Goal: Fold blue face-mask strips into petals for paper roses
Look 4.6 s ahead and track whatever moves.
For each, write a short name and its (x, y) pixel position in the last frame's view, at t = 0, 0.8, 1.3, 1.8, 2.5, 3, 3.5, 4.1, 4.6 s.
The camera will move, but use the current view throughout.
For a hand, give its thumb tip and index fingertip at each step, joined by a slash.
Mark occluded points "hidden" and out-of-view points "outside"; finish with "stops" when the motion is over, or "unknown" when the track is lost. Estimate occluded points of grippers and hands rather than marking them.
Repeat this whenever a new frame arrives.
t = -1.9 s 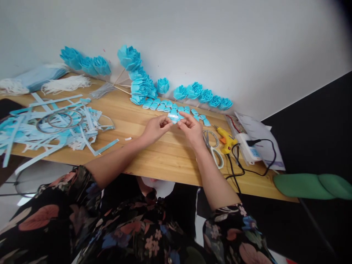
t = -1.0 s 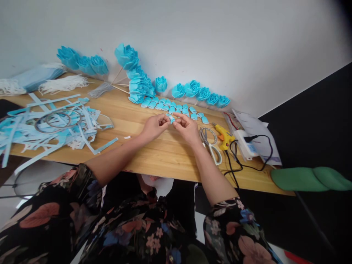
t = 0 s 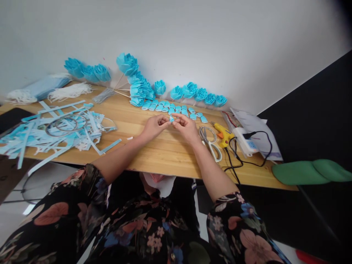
blue mask petal with white strip: (172, 119) (173, 116) (178, 112) (176, 113) (171, 120) (164, 135) stops
left hand: (171, 122)/(168, 124) (166, 120)/(165, 123) (136, 119)/(136, 121) (136, 139)/(138, 137) (155, 117)/(159, 115) (162, 124)/(165, 120) (162, 125)/(164, 123) (163, 125)/(165, 125) (158, 120)/(161, 120)
right hand: (172, 123)/(170, 115) (177, 118)/(177, 111) (183, 114)/(183, 109) (181, 115)/(182, 111) (176, 119)/(175, 114) (171, 126)/(166, 123) (202, 143)/(202, 135) (206, 133)/(205, 125) (187, 112)/(190, 108)

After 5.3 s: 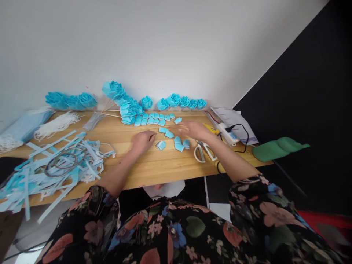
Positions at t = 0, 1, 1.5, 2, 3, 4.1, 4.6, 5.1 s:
blue mask petal with white strip: (161, 145) (161, 145) (161, 145) (161, 145) (161, 145) (169, 136) (161, 138) (162, 138)
blue mask petal: (178, 120) (175, 125) (175, 126) (160, 130) (161, 132) hidden hidden hidden
left hand: (154, 135)/(157, 136) (150, 131)/(152, 131) (150, 131)/(152, 132) (156, 131)/(156, 122) (155, 130)/(154, 134) (157, 132)/(156, 136) (159, 138)/(158, 141) (160, 139)/(158, 142)
right hand: (178, 131)/(177, 125) (174, 128)/(171, 126) (176, 126)/(176, 121) (162, 131)/(158, 123) (166, 129)/(165, 131) (173, 137)/(167, 130) (167, 139)/(161, 133) (177, 136)/(170, 133)

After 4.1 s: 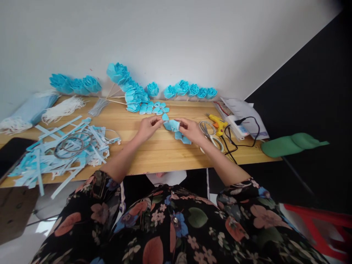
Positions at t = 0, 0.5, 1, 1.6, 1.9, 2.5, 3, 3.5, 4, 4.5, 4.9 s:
blue mask petal with white strip: (175, 126) (167, 127) (168, 128) (167, 129) (168, 130) (169, 126) (167, 124) stops
left hand: (163, 121)/(161, 125) (165, 127)/(163, 131) (165, 128)/(164, 131) (165, 129)/(163, 132) (166, 130)/(164, 132) (170, 130)/(164, 133) (167, 127)/(162, 130) (166, 125)/(162, 128) (167, 125)/(163, 129) (165, 120)/(162, 130) (164, 123)/(160, 128)
right hand: (179, 127)/(173, 120) (173, 128)/(167, 122) (183, 126)/(176, 122) (178, 126)/(174, 122) (177, 123)/(173, 123) (173, 124)/(169, 118) (171, 122)/(166, 117) (173, 112)/(168, 110) (171, 120)/(166, 114) stops

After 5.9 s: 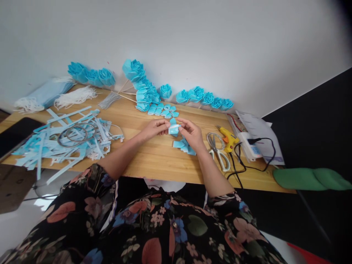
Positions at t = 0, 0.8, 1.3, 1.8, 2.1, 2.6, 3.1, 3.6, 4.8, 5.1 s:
right hand: (178, 128)/(176, 120) (177, 129)/(174, 121) (176, 129)/(174, 120) (178, 128)/(175, 120) (174, 134)/(170, 123) (179, 128)/(177, 118) (177, 130)/(176, 123) (178, 129)/(176, 122) (179, 130)/(173, 129) (178, 129)/(174, 125)

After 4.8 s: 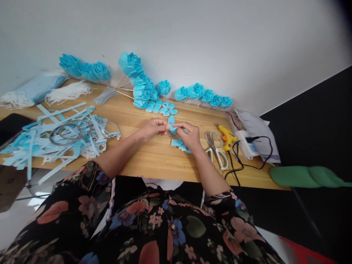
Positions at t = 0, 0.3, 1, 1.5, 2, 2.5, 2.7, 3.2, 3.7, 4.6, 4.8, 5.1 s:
left hand: (173, 128)/(166, 131) (172, 127)/(166, 129) (173, 127)/(170, 130) (169, 117)/(170, 121) (170, 123)/(166, 126) (170, 121)/(167, 128) (170, 120)/(167, 128) (171, 124)/(166, 128) (171, 124)/(167, 128) (170, 126)/(168, 128) (171, 125)/(167, 127) (170, 120)/(168, 127)
right hand: (178, 128)/(172, 127) (176, 127)/(172, 123) (179, 123)/(177, 122) (180, 123)/(178, 120) (178, 123)/(175, 119) (177, 125)/(176, 117) (177, 125)/(176, 118) (177, 125)/(174, 119) (179, 122)/(176, 117) (175, 126)/(173, 120) stops

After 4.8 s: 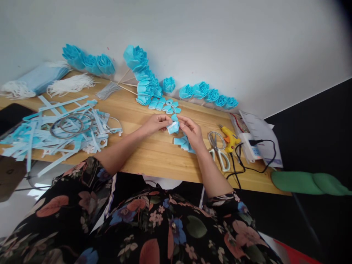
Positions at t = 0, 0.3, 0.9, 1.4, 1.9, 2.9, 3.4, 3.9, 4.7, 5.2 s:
left hand: (174, 123)/(171, 125) (174, 118)/(171, 126) (174, 125)/(172, 125) (174, 124)/(171, 125) (175, 122)/(169, 125) (176, 123)/(171, 125) (176, 131)/(174, 133) (177, 131)/(171, 135) (176, 127)/(171, 133) (174, 127)/(170, 133)
right hand: (179, 124)/(176, 118) (177, 126)/(176, 117) (181, 123)/(181, 115) (182, 123)/(181, 115) (177, 126)/(176, 117) (178, 125)/(174, 117) (177, 126)/(171, 124) (177, 127)/(176, 128) (176, 128)/(176, 131) (175, 129)/(175, 133)

